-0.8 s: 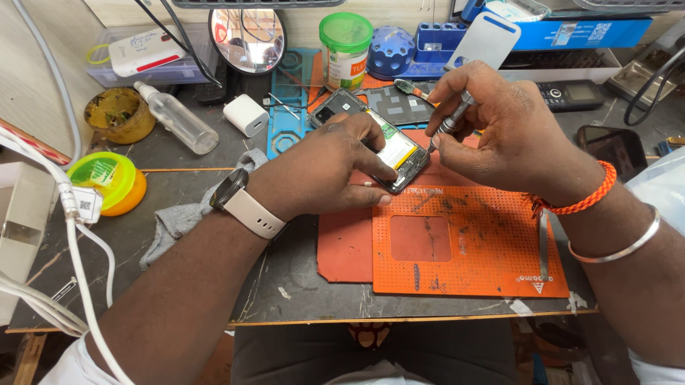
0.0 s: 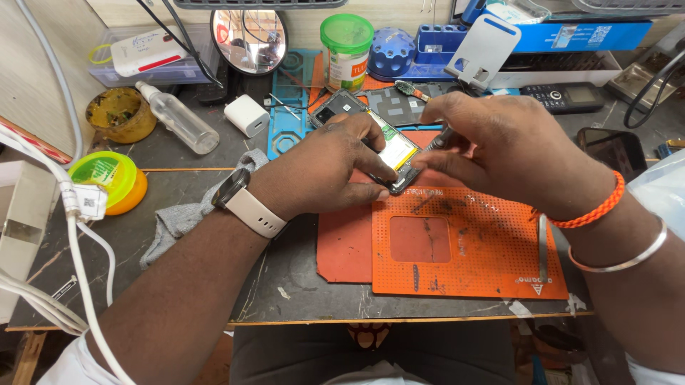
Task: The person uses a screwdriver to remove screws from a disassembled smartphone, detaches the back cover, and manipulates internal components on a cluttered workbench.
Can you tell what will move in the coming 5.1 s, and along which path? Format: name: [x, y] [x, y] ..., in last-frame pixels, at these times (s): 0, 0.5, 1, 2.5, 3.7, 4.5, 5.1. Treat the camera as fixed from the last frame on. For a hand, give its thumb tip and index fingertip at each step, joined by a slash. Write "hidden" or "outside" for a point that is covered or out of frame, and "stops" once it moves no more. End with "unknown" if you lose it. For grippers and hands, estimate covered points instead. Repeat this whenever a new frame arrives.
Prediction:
left hand: [381, 205]/[393, 181] [383, 204]/[393, 182] [382, 205]/[393, 183] [367, 187]/[391, 180] [347, 196]/[355, 195] [370, 161]/[372, 157] [390, 162]/[395, 140]
right hand: [424, 168]/[431, 119] [425, 168]/[427, 118] [424, 168]/[426, 118] [419, 175]/[427, 127] [417, 180]/[415, 123] [423, 174]/[415, 133] [425, 173]/[420, 126]

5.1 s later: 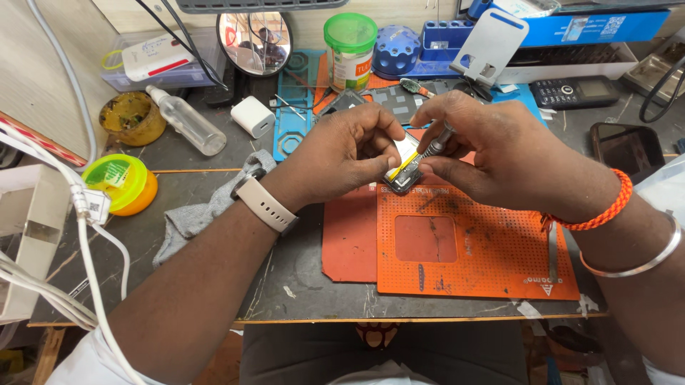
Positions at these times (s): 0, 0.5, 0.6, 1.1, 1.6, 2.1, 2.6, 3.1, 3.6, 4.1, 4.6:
silver precision screwdriver: [440, 141] [457, 118] [454, 120] [453, 122] [467, 115] [459, 122] [451, 131] [445, 135] [439, 139] stops
left hand: [394, 162]/[399, 140] [391, 156]/[398, 117] [391, 157]/[398, 117] [391, 155]/[399, 117] [388, 160]/[400, 118] [388, 162]/[401, 120] [389, 167]/[406, 133] [361, 176]/[369, 162] [335, 192]/[341, 189] [351, 183]/[344, 180] [392, 156]/[380, 145]
right hand: [430, 172]/[424, 125] [434, 139]/[445, 104] [433, 141]/[443, 106] [431, 142]/[444, 108] [449, 129]/[456, 94] [445, 144]/[449, 106] [432, 154]/[439, 110] [430, 159]/[437, 114] [434, 164]/[425, 120] [427, 167]/[429, 118] [422, 167]/[420, 125]

